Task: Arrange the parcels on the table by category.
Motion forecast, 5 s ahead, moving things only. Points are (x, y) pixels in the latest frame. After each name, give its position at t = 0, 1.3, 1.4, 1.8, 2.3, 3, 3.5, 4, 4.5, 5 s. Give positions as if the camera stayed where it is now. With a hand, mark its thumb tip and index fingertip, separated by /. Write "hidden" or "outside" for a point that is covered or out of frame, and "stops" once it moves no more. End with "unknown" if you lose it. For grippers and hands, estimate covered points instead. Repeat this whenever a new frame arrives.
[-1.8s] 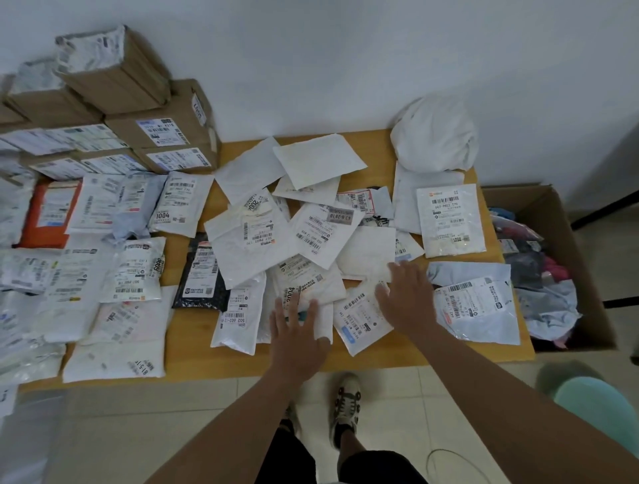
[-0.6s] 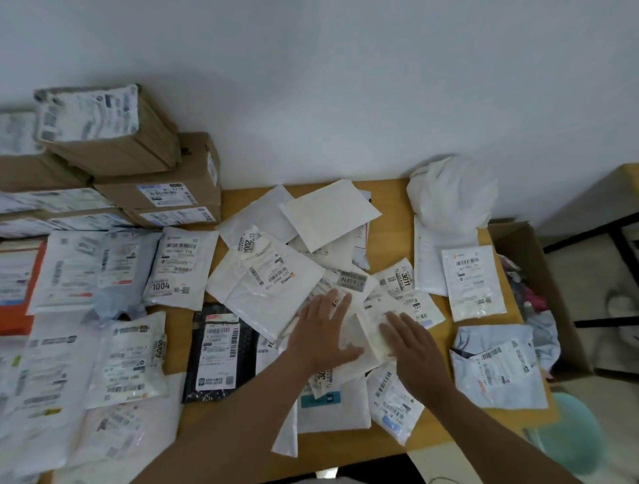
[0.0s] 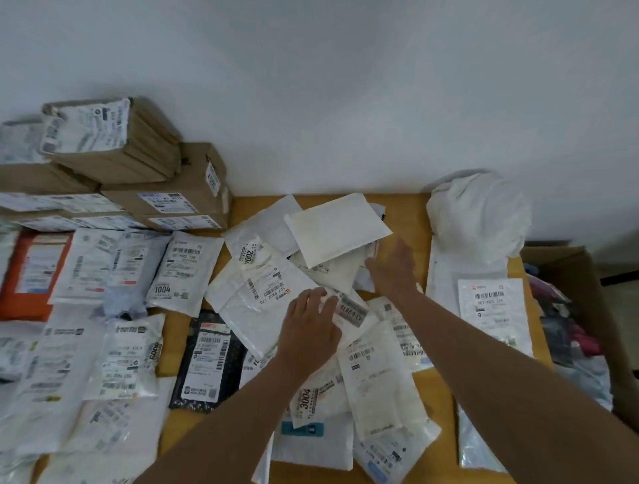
black bubble mailer: (208, 363) (208, 363) (208, 363) (208, 363) (208, 363) (215, 366) (186, 355) (169, 373) stops
long white mailer marked 2004: (257, 399) (257, 399) (257, 399) (257, 399) (257, 399) (267, 404) (260, 403) (256, 392) (208, 423) (228, 424)
white mailer with yellow-bordered label: (263, 228) (266, 226) (280, 207) (294, 235) stops
white mailer with gray sticker: (341, 314) (328, 324) stops
left hand: (330, 328)/(330, 304) (285, 303)/(260, 275) (287, 301)/(264, 277) (258, 307)/(232, 286) (242, 372)/(217, 348) (234, 385)/(182, 349) (192, 370)/(158, 336) (226, 424)/(220, 400) (193, 448)/(188, 410) (215, 445)/(196, 406)
right hand: (365, 262)/(389, 241) (298, 223)/(310, 207) (309, 207)/(308, 200) (307, 278)/(299, 252) (255, 416)/(272, 365) (265, 403)/(268, 351) (265, 402)/(271, 350) (235, 433)/(271, 381) (187, 478)/(212, 422) (228, 455)/(256, 407)

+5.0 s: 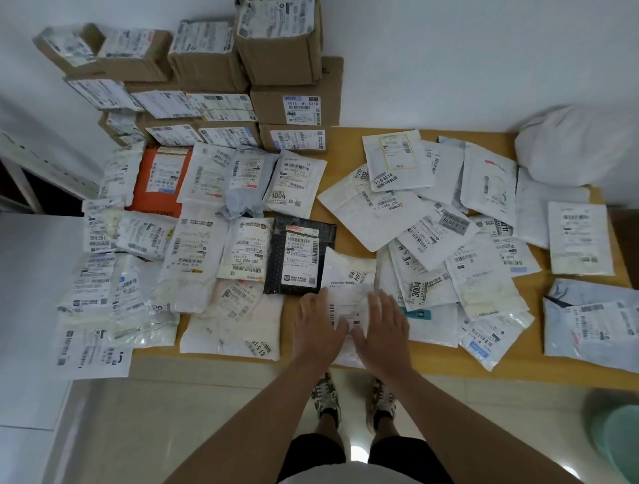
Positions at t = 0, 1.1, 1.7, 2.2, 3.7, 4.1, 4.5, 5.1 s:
long white mailer marked 2004: (348, 304) (316, 333) (304, 334) stops
white mailer with teal-striped label: (424, 317) (424, 317) (424, 317) (391, 301) (352, 276) (356, 271) stops
small white mailer with light-blue-striped label: (492, 336) (492, 336) (492, 336) (492, 336) (492, 336) (492, 336) (496, 324) (497, 324)
white mailer marked 3004: (423, 276) (423, 276) (423, 276) (423, 276) (412, 289) (421, 297) (429, 290) (433, 289)
left hand: (343, 315)/(323, 286) (324, 368)/(333, 312) (321, 377)/(321, 317) (353, 333)/(346, 310) (360, 292)/(345, 269) (382, 297)/(372, 271) (425, 322)/(423, 306) (479, 333)/(465, 316)
right hand: (355, 324)/(370, 295) (348, 329)/(361, 318) (345, 336)/(359, 316) (385, 353)/(390, 317) (408, 321)/(410, 308) (413, 331)/(418, 306) (457, 347)/(465, 322) (481, 333)/(517, 332)

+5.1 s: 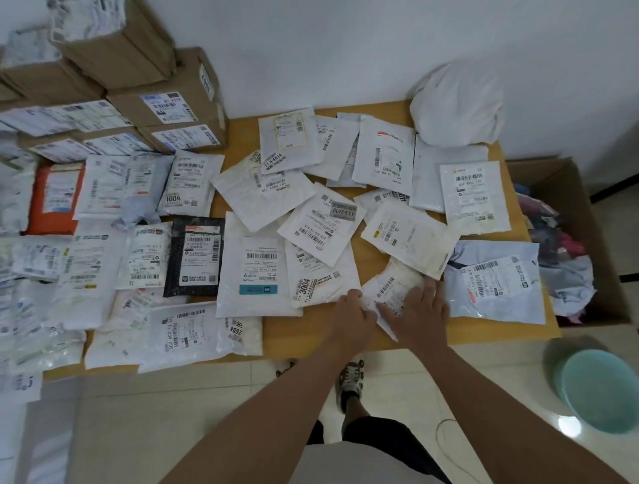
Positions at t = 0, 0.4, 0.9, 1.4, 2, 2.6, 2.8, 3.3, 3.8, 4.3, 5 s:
small white mailer with light-blue-striped label: (393, 296) (392, 329) (315, 344) (299, 334) (294, 330) stops
cream mailer with yellow logo: (410, 237) (410, 237) (410, 237) (410, 237) (408, 239) (374, 294) (372, 294) (377, 293) (380, 312) (390, 299) (390, 299)
crumpled pale blue-gray mailer: (494, 281) (494, 281) (494, 281) (494, 281) (494, 281) (494, 281) (494, 281) (470, 296) (462, 310) (441, 303) (441, 303)
left hand: (369, 309)/(360, 293) (376, 324)/(366, 322) (293, 342)/(286, 337) (271, 334)/(277, 326) (341, 293)/(344, 277) (357, 259)/(344, 258) (352, 250)/(342, 241) (405, 282)/(396, 244) (393, 280)/(374, 258) (269, 205)/(228, 204) (226, 184)/(219, 163)
right hand: (376, 307)/(414, 301) (380, 336)/(427, 302) (305, 354)/(338, 316) (286, 339)/(320, 302) (389, 274)/(416, 237) (388, 276)/(412, 246) (408, 269)/(428, 256) (430, 275)/(452, 267) (423, 275)/(444, 268) (303, 184)/(319, 156) (312, 153)/(318, 112)

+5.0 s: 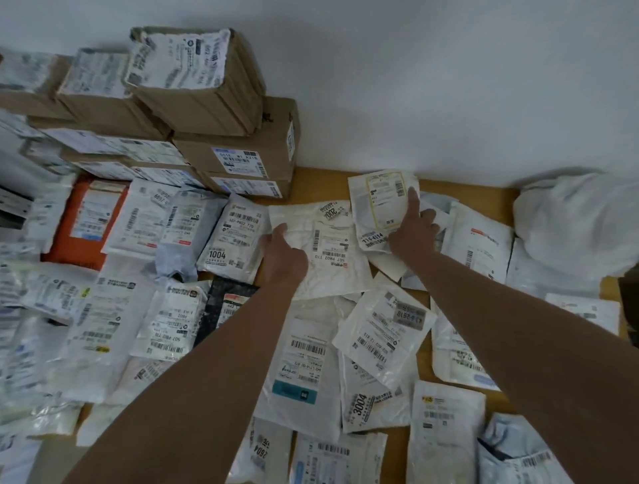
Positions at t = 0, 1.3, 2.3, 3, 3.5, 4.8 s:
large white padded mailer marked 2002: (319, 248) (348, 214) (332, 210) (332, 214) (322, 245) (329, 206)
white mailer with yellow-bordered label: (383, 209) (422, 209) stops
small white mailer with barcode label: (387, 264) (387, 264) (339, 278) (385, 254) (364, 257) (332, 259)
left hand: (287, 254)/(282, 223) (326, 259)/(299, 236) (310, 245)/(300, 224) (302, 251)/(297, 230) (279, 246)/(290, 238) (317, 272)/(307, 243)
right hand: (393, 236)/(411, 189) (384, 229)/(378, 210) (324, 268)/(373, 223) (381, 220)/(395, 246) (377, 222)/(392, 214) (363, 230)/(350, 249)

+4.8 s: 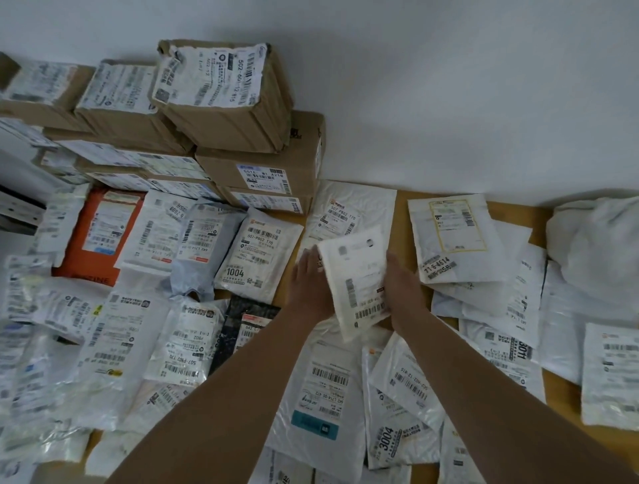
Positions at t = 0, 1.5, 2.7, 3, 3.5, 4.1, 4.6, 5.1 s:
large white padded mailer marked 2002: (349, 222) (341, 234) (338, 222) stops
white mailer with yellow-bordered label: (456, 237) (456, 237) (419, 270) (328, 299) (328, 281) (328, 287) (322, 296) (311, 293)
small white mailer with barcode label: (355, 280) (392, 213) stops
left hand: (338, 293)/(327, 260) (353, 276)/(347, 245) (344, 234)/(355, 244) (281, 290)/(278, 284) (275, 285)/(269, 278) (275, 295)/(261, 283) (272, 302)/(252, 289) (401, 315)/(401, 292)
right hand: (390, 251)/(375, 270) (406, 231)/(425, 213) (446, 271)/(428, 249) (361, 274)/(373, 267) (369, 275)/(372, 274) (356, 291)/(364, 286) (352, 302)/(372, 294) (443, 301)/(474, 258)

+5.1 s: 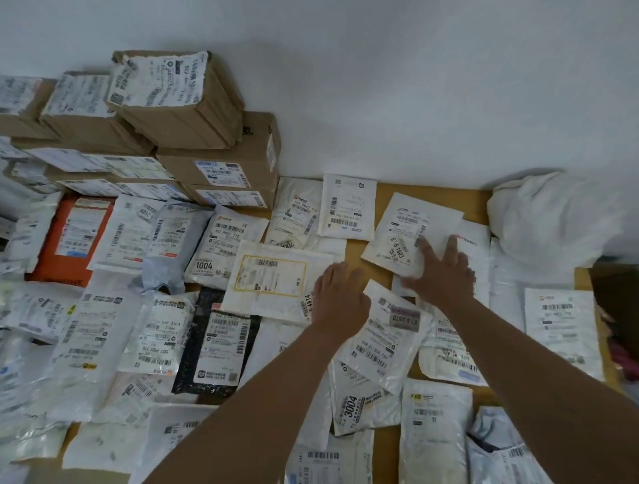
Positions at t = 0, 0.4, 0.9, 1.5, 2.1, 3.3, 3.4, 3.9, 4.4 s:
white padded mailer with red logo: (469, 259) (469, 259) (469, 259) (482, 259) (470, 280) stops
white mailer with slanted barcode sticker: (411, 237) (433, 208) (447, 206) (460, 204) (455, 204) (453, 214) (462, 223) (424, 223) (427, 221)
left hand: (358, 291)/(358, 271) (388, 263)/(385, 246) (399, 251)/(398, 223) (401, 242)/(396, 215) (352, 236)/(346, 201) (367, 242)/(350, 209) (361, 236)/(343, 205) (368, 228)/(346, 204) (364, 229)/(351, 203)
right hand: (398, 278)/(424, 238) (442, 247)/(441, 222) (418, 272)/(466, 235) (418, 254)/(469, 241) (450, 235)/(461, 205) (444, 228)/(448, 217) (463, 226)/(455, 219) (425, 222)/(465, 215) (442, 195)/(439, 183)

